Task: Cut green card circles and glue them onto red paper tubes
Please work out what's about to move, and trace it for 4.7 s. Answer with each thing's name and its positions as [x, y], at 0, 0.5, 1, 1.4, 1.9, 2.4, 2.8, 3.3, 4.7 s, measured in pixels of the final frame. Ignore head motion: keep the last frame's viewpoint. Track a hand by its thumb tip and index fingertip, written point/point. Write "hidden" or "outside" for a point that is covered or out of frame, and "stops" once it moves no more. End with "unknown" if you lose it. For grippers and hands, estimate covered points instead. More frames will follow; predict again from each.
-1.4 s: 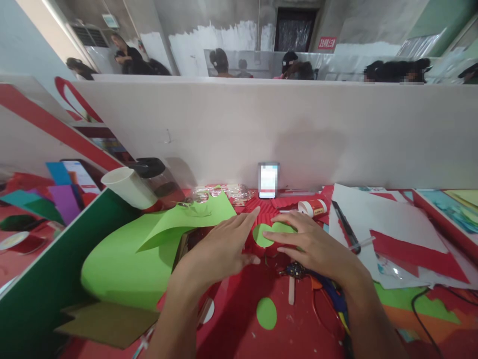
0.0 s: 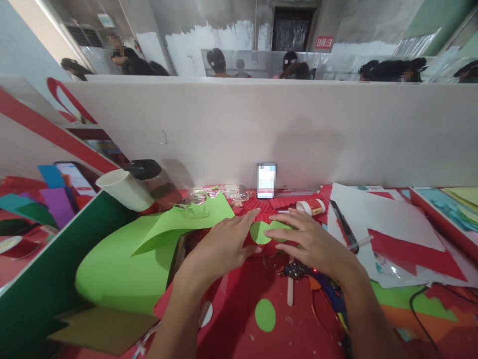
left hand: [257, 247]/[259, 214] [258, 247]/[263, 215] [256, 247]/[261, 224] [256, 245]/[260, 236] [256, 244]/[262, 229] [258, 244]/[259, 223] stops
right hand: [280, 243]/[264, 237] [279, 246]/[272, 227] [281, 245]/[274, 227] [281, 245]/[276, 227] [280, 246]/[275, 226] [264, 235]/[268, 219] [261, 232]/[265, 217] [258, 232]/[261, 217] [255, 229]/[259, 217]

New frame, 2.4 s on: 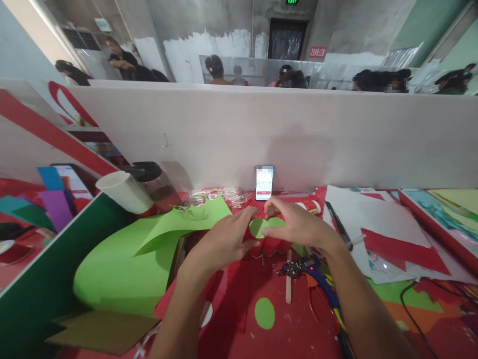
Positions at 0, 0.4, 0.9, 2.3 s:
right hand: [264, 233]/[267, 218] [261, 231]/[264, 217] [257, 231]/[260, 217] [254, 228]/[258, 216]

